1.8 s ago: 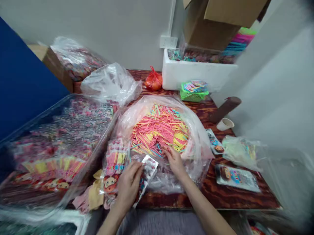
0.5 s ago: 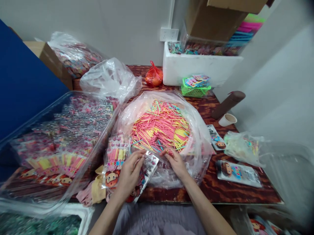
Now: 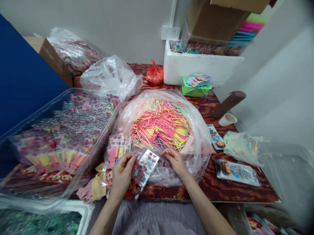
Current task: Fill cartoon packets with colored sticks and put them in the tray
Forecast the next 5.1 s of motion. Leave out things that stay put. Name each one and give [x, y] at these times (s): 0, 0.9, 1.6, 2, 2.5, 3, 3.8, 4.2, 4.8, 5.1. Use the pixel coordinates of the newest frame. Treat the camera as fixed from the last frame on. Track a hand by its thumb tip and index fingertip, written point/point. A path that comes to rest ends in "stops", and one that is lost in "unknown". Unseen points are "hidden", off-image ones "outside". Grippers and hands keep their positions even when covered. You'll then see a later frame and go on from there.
cartoon packet (first): [134, 178] [132, 177] [133, 178] [135, 176] [137, 176] [144, 174] [141, 175] [138, 174] [122, 182] [115, 160]
bunch of pink sticks (first): [168, 153] [167, 153] [167, 153] [167, 153] [167, 152] [155, 146] [157, 150] [147, 158] hidden hidden
left hand: [136, 158]/[136, 159] [135, 157]/[134, 158] [134, 159]/[135, 163] [138, 157]/[138, 161] [139, 160]/[141, 161] [145, 160]/[148, 166] [145, 162]/[147, 171] [140, 160]/[144, 155] [126, 162]/[130, 158] [112, 154]/[105, 144]
right hand: [164, 154]/[162, 155] [164, 154]/[161, 155] [164, 154]/[161, 156] [164, 154]/[161, 155] [163, 152]/[162, 152] [155, 138]/[155, 139] [155, 144]/[154, 147] [148, 159]/[151, 139] [143, 160]/[137, 154] [158, 151]/[155, 151]

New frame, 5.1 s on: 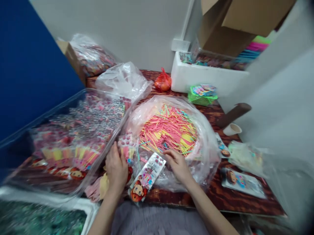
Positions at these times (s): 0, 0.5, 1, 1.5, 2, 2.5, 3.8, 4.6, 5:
cartoon packet (second): [147, 177] [147, 177] [147, 177] [147, 177] [158, 167] [155, 171] [154, 172] [152, 174] [150, 174]
bunch of yellow sticks: [187, 139] [186, 138] [187, 139] [178, 149] [178, 156] [179, 160] [179, 143] [161, 154] [153, 167]
left hand: [123, 153]/[117, 142] [131, 157]/[127, 145] [130, 158]/[126, 147] [160, 159]/[159, 143] [159, 164]/[159, 150] [151, 163]/[150, 167] [152, 161]/[155, 162] stops
right hand: [167, 154]/[164, 154] [188, 139]/[187, 137] [191, 139]/[189, 138] [174, 151]/[173, 151] [172, 158]/[170, 159] [172, 160]/[169, 162] [177, 140]/[175, 141] [162, 156]/[158, 148] [160, 160]/[154, 158]

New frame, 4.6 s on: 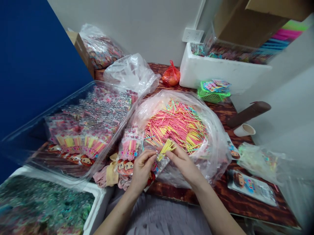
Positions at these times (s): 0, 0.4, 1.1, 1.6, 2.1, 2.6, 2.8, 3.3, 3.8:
cartoon packet (second): [156, 168] [155, 167] [157, 167] [158, 166] [158, 167] [153, 170] [151, 171] [131, 163] [133, 150]
stack of filled cartoon packets: [128, 152] [128, 152] [128, 152] [128, 152] [128, 152] [128, 152] [128, 152] [128, 152] [131, 145]
bunch of yellow sticks: [166, 149] [158, 160] [158, 161] [160, 162] [161, 165] [156, 165] [154, 166] hidden hidden
single thin stick: hidden hidden hidden [172, 150] [167, 155] hidden hidden hidden hidden
left hand: [156, 156]/[159, 156] [156, 157]/[159, 156] [155, 157]/[156, 157] [158, 157]/[159, 159] [160, 160]/[160, 160] [154, 158]/[153, 156] [152, 159]/[151, 158] [136, 162]/[137, 159] [135, 154]/[124, 139]
right hand: [166, 151]/[163, 143] [164, 156]/[158, 153] [173, 145]/[171, 144] [181, 148]/[181, 149] [170, 147]/[169, 148] [161, 158]/[158, 158] [159, 160]/[155, 159] [149, 145]/[147, 142] [138, 133]/[139, 131]

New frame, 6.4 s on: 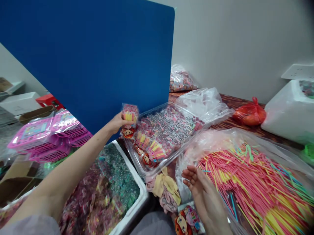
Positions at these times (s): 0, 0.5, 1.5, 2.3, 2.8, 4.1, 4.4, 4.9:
cartoon packet (third): [188, 221] [188, 221] [188, 221] [188, 221] [188, 221] [188, 221] [188, 221] [196, 212]
stack of filled cartoon packets: [130, 120] [134, 123] [136, 129] stops
yellow and pink cloth: [164, 189] [164, 189] [164, 189] [164, 189] [164, 189] [165, 184] [158, 178] [158, 178]
left hand: [136, 124]/[133, 118] [136, 127]/[138, 125] [134, 132]/[140, 122] [139, 142]/[137, 140] [143, 140]/[140, 133] [173, 183]/[170, 185] [197, 202]/[193, 191] [203, 202]/[203, 206]
right hand: [199, 169]/[191, 169] [186, 170]/[182, 170] [188, 173]/[184, 174] [187, 177]/[183, 178] [195, 180]/[189, 182] [245, 226]/[237, 223] [240, 214]/[232, 213] [227, 186]/[221, 185]

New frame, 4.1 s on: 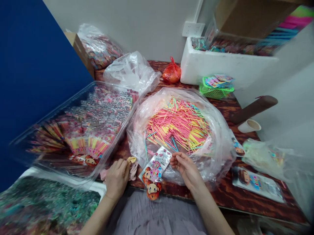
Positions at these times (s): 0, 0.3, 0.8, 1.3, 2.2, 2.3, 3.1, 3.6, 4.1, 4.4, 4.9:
cartoon packet (third): [156, 174] [156, 174] [155, 169] [149, 170] [147, 168] [148, 166] [141, 164] [145, 163] [154, 165] [153, 164] [146, 167]
bunch of pink sticks (second): hidden hidden hidden [166, 127] [172, 130] [173, 133] [176, 137] [181, 141] [182, 145] [182, 145] [178, 136]
yellow and pink cloth: [125, 169] [116, 169] stops
left hand: [129, 164]/[128, 167] [149, 164]/[146, 158] [153, 160]/[154, 163] [149, 158]/[148, 162] [151, 154]/[152, 154] [149, 151]/[150, 152] [148, 146]/[147, 151] [150, 148]/[149, 156] [162, 149]/[162, 151] [161, 149]/[161, 151] [151, 150]/[150, 154]
right hand: [177, 156]/[174, 156] [173, 151]/[171, 153] [166, 137]/[163, 138] [159, 132]/[158, 131] [170, 135]/[170, 138] [173, 137]/[173, 141] [175, 140]/[174, 142] [179, 145]/[178, 139] [179, 147]/[177, 145] [181, 146]/[178, 147] [178, 138]/[174, 138]

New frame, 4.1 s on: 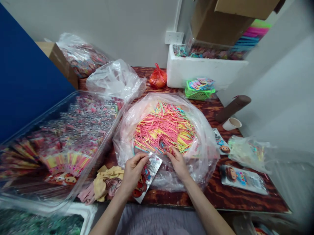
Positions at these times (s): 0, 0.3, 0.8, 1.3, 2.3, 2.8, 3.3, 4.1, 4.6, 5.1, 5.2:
cartoon packet (third): [143, 174] [143, 173] [135, 178] [130, 176] [134, 181] [148, 173] [146, 178] [137, 183] [123, 170] [126, 152] [127, 150]
bunch of pink sticks (second): [170, 150] [170, 150] [166, 142] [170, 153] [171, 153] [166, 148] [154, 159] [141, 171] hidden hidden hidden
left hand: [148, 157]/[149, 159] [148, 158]/[149, 160] [137, 160]/[137, 164] [133, 160]/[134, 162] [133, 163]/[133, 165] [149, 166]/[151, 165] [148, 167]/[150, 165] [140, 166]/[141, 160] [124, 153]/[126, 154] [124, 139]/[127, 138] [123, 138]/[127, 137]
right hand: [167, 152]/[165, 151] [169, 151]/[166, 152] [166, 144]/[162, 144] [169, 154]/[166, 151] [170, 154]/[166, 153] [169, 142]/[167, 142] [152, 160]/[149, 154] [145, 167]/[140, 157] [143, 141]/[144, 139] [140, 139]/[141, 137] [140, 139]/[141, 137]

